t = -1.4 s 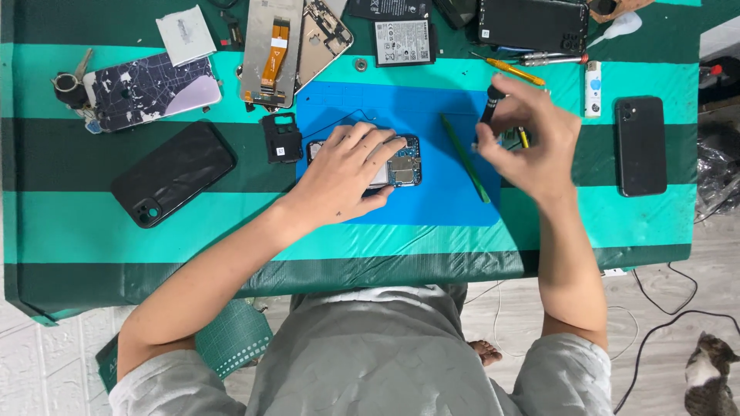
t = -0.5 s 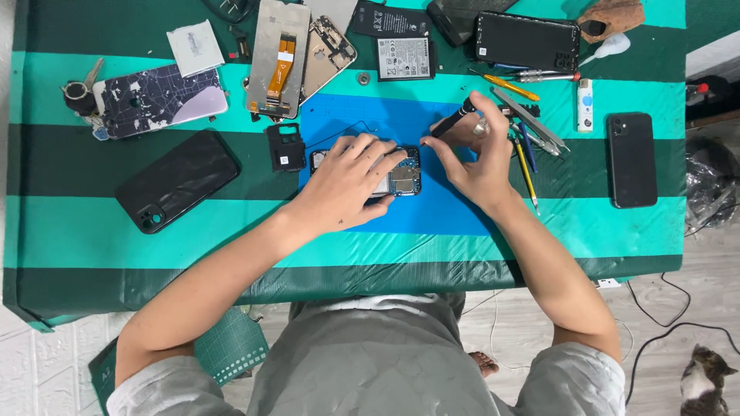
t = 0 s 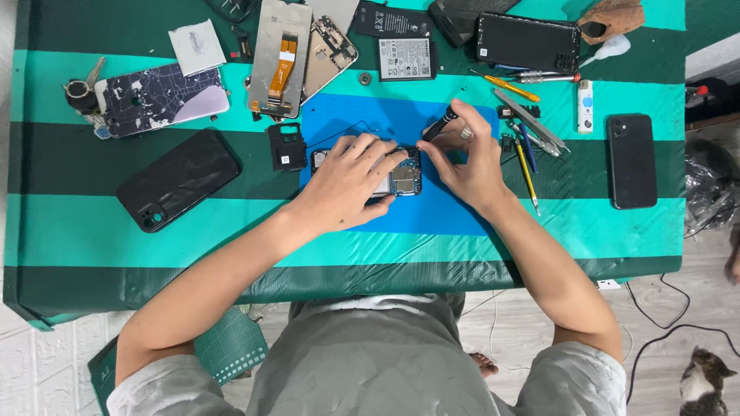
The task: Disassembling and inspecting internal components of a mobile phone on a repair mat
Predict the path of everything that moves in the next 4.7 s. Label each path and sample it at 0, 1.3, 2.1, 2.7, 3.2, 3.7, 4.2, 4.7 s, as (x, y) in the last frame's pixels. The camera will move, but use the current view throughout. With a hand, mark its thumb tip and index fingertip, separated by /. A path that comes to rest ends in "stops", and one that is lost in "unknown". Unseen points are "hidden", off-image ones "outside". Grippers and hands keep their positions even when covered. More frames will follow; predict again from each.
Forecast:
black precision screwdriver: (437, 127) (437, 128) (435, 132) (429, 138) (434, 149) stops
right hand: (424, 142)/(458, 100) (424, 141)/(462, 101) (421, 142)/(456, 106) (413, 146)/(437, 120) (421, 152)/(434, 121) (434, 138)/(440, 111) (421, 143)/(434, 107) (425, 145)/(433, 107)

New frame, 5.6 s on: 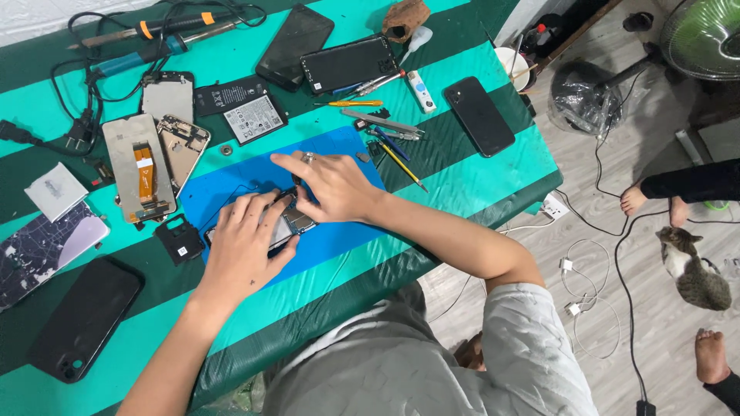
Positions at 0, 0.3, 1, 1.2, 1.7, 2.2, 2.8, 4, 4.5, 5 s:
right hand: (291, 184)/(268, 151) (290, 187)/(269, 146) (287, 188)/(266, 152) (295, 185)/(268, 151) (286, 187)/(266, 153) (297, 188)/(265, 159) (290, 179)/(263, 160) (286, 178)/(259, 163) (284, 177)/(263, 161) (287, 183)/(272, 170)

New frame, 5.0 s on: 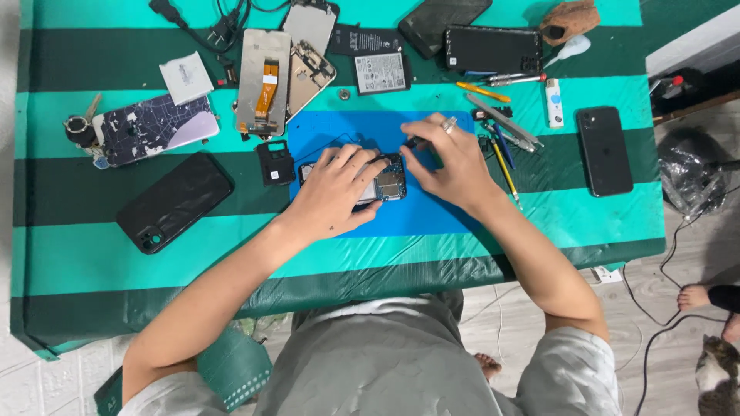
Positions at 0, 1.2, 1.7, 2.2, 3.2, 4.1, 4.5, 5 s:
right hand: (402, 147)/(399, 128) (393, 150)/(381, 110) (401, 142)/(386, 116) (406, 149)/(386, 113) (402, 144)/(383, 126) (406, 155)/(378, 116) stops

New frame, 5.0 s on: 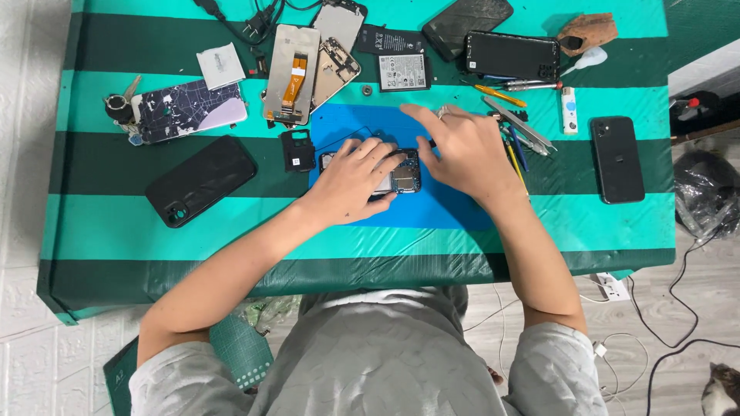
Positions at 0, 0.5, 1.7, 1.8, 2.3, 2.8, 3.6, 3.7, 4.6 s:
left hand: (394, 190)/(400, 160) (395, 192)/(400, 160) (401, 189)/(400, 160) (400, 196)/(406, 185) outside outside (404, 189)/(394, 154) (401, 193)/(396, 155) (402, 191)/(402, 150)

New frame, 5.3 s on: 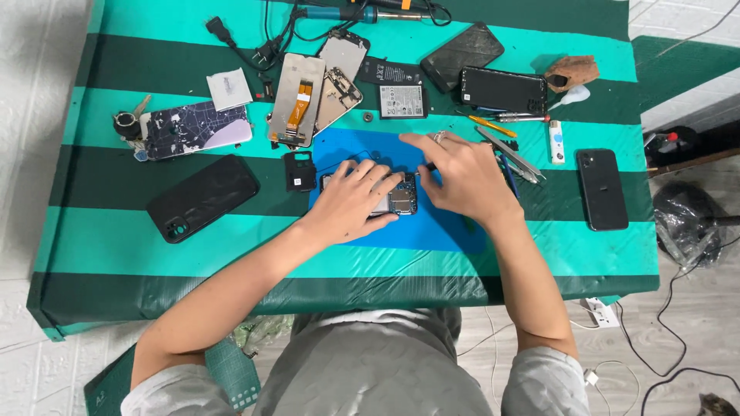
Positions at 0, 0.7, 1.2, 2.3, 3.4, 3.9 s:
right hand: (423, 166)/(403, 140) (426, 163)/(407, 134) (411, 162)/(406, 131) (424, 147)/(412, 120) (420, 158)/(428, 144) (415, 163)/(422, 139)

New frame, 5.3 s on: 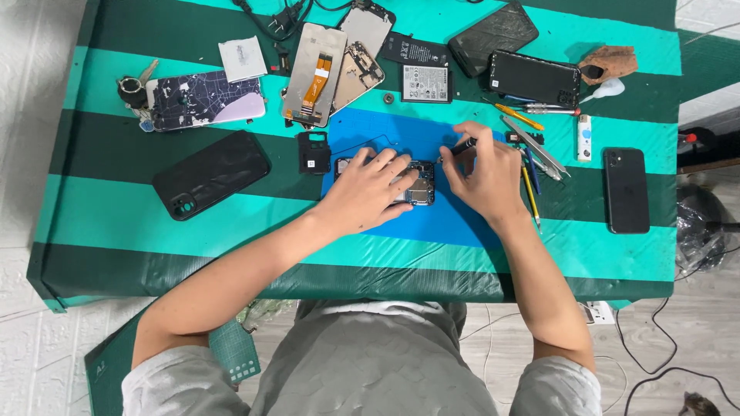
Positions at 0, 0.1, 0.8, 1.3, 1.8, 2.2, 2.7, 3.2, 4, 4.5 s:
left hand: (413, 205)/(416, 173) (413, 206)/(416, 174) (414, 204)/(418, 168) (411, 204)/(419, 168) (408, 203)/(418, 165) (408, 203)/(415, 164) (400, 214)/(405, 174) (407, 216)/(401, 179) (409, 218)/(405, 179) (417, 208)/(409, 175)

